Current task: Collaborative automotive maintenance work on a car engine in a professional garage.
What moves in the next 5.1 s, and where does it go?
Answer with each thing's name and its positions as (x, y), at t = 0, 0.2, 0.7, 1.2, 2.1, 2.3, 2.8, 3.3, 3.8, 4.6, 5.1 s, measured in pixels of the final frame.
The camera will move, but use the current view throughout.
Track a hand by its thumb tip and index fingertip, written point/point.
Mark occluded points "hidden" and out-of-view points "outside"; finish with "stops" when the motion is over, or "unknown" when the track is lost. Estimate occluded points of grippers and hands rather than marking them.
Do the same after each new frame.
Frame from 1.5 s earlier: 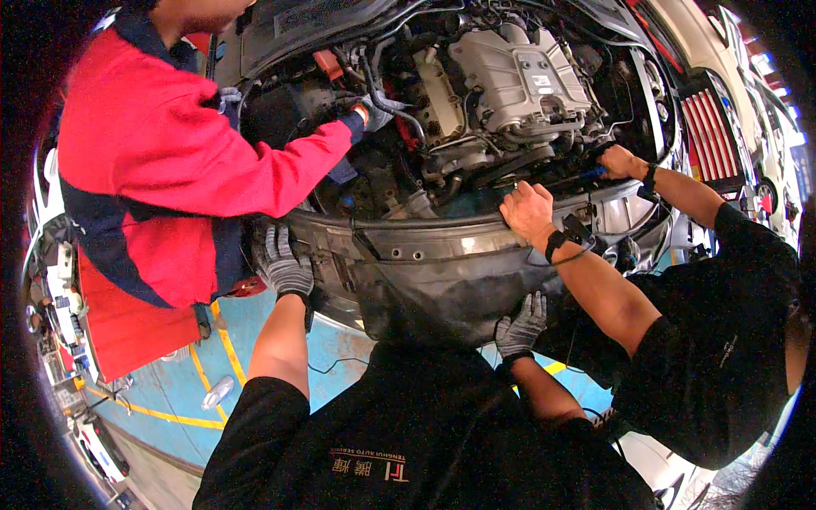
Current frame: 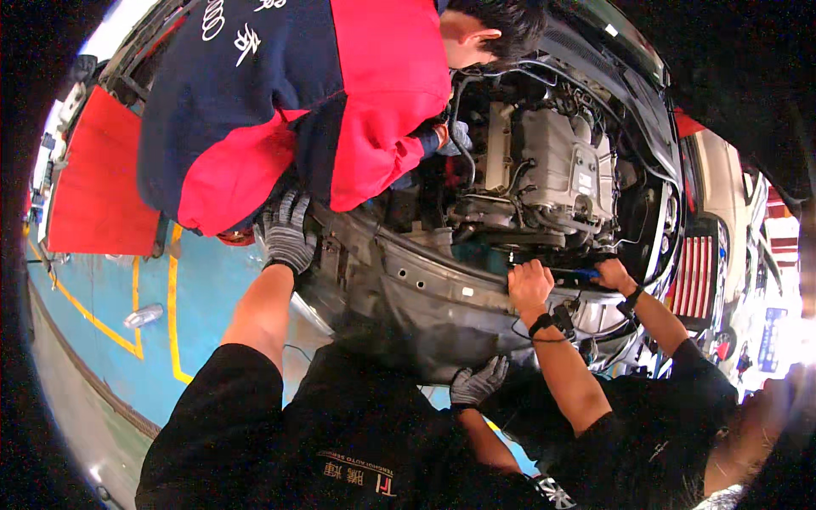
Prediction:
left hand: (308, 238)/(305, 197) (308, 236)/(305, 196) (308, 237)/(303, 196) (306, 239)/(292, 208) (305, 236)/(289, 205) (307, 239)/(292, 204) (306, 234)/(301, 195) (306, 234)/(302, 194) (306, 233)/(290, 201) (305, 231)/(292, 196) (302, 233)/(301, 192)

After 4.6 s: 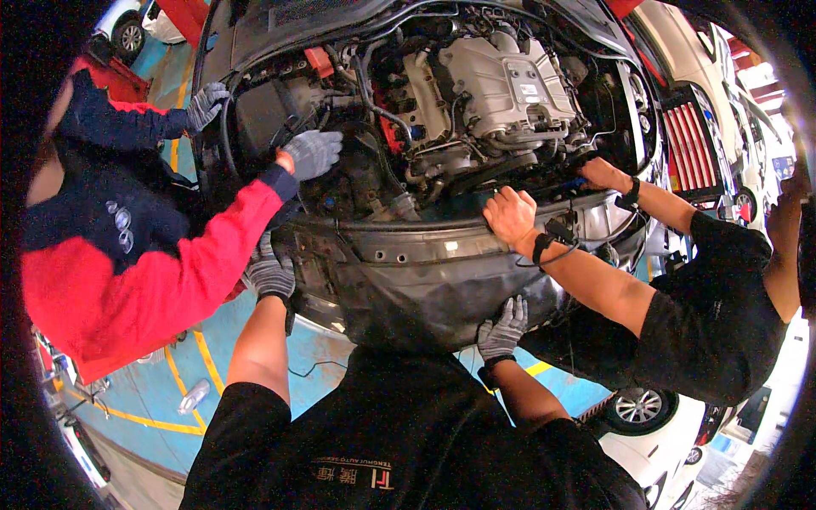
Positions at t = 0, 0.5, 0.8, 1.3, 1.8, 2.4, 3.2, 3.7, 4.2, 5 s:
left hand: (285, 256)/(260, 232) (281, 260)/(262, 226) (280, 259)/(262, 225) (279, 257)/(261, 226) (279, 256)/(261, 224) (277, 256)/(262, 224) (273, 255)/(260, 225) (274, 258)/(259, 225) (274, 253)/(259, 222) (288, 245)/(269, 215)

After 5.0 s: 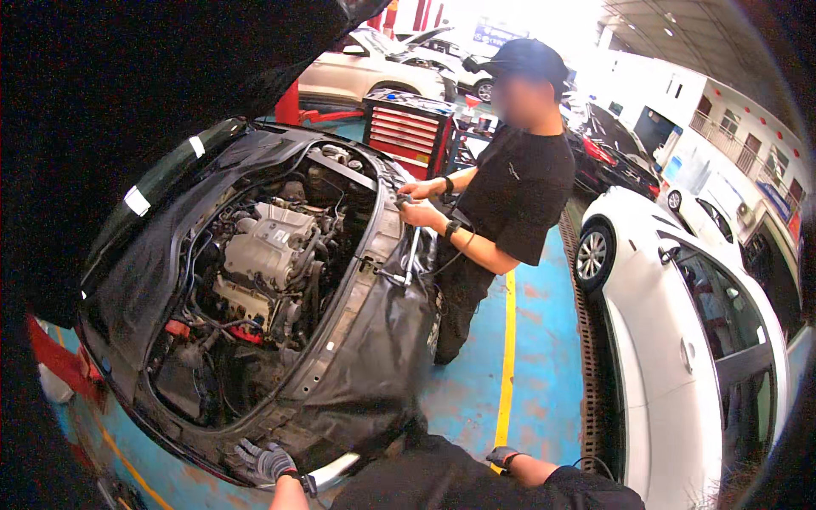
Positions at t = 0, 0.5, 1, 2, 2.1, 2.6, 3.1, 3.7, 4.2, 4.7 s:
right hand: (485, 456)/(492, 457) (444, 434)/(448, 431) (466, 452)/(473, 452) (465, 452)/(471, 451) (464, 452)/(469, 451) (462, 448)/(468, 447) (465, 449)/(469, 447) stops

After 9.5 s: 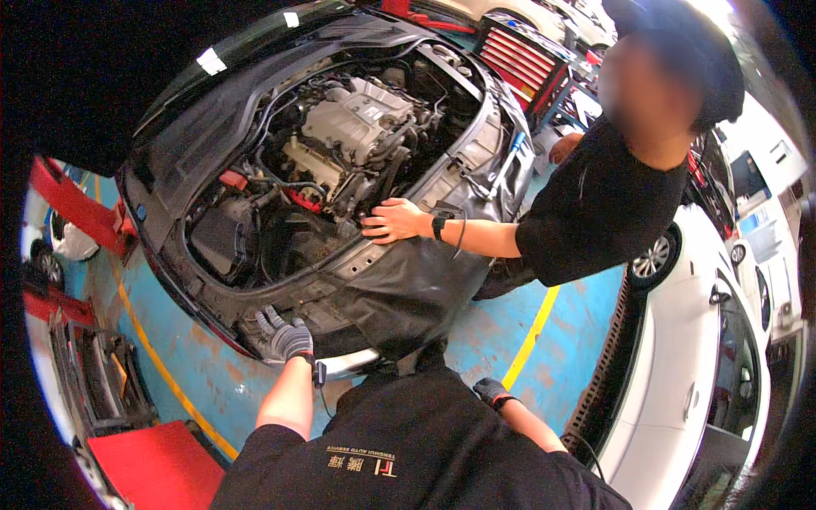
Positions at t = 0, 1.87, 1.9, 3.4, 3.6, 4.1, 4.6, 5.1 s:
left hand: (294, 319)/(263, 306) (382, 304)/(346, 292) (383, 304)/(345, 293) (372, 294)/(365, 302) (361, 285)/(359, 303) (348, 288)/(350, 297) (344, 291)/(347, 299) (349, 288)/(356, 301)
right hand: (473, 387)/(476, 386) (520, 368)/(520, 370) (522, 367)/(522, 370) (541, 341)/(541, 343) (540, 340)/(539, 342) (538, 351)/(539, 353) stops

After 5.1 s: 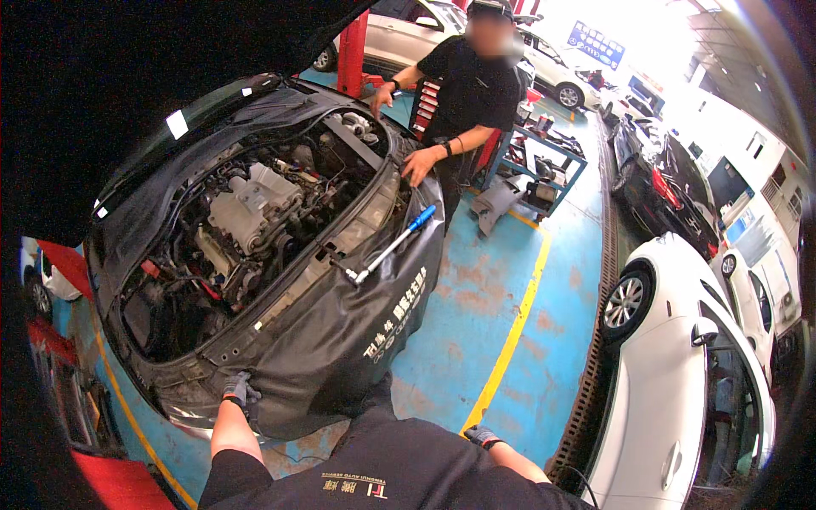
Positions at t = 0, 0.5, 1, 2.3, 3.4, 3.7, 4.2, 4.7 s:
left hand: (244, 369)/(251, 381) (244, 370)/(248, 382) (242, 373)/(246, 389) (302, 374)/(275, 375) (352, 355)/(308, 356) (301, 348)/(280, 364) (288, 330)/(269, 338) (290, 330)/(270, 338)
right hand: (460, 432)/(465, 433) (459, 434)/(464, 434) (460, 437)/(464, 438) (419, 241)/(421, 237) (422, 247)/(416, 230) (421, 236)/(416, 221) (371, 193)/(373, 182) (369, 193)/(371, 188)

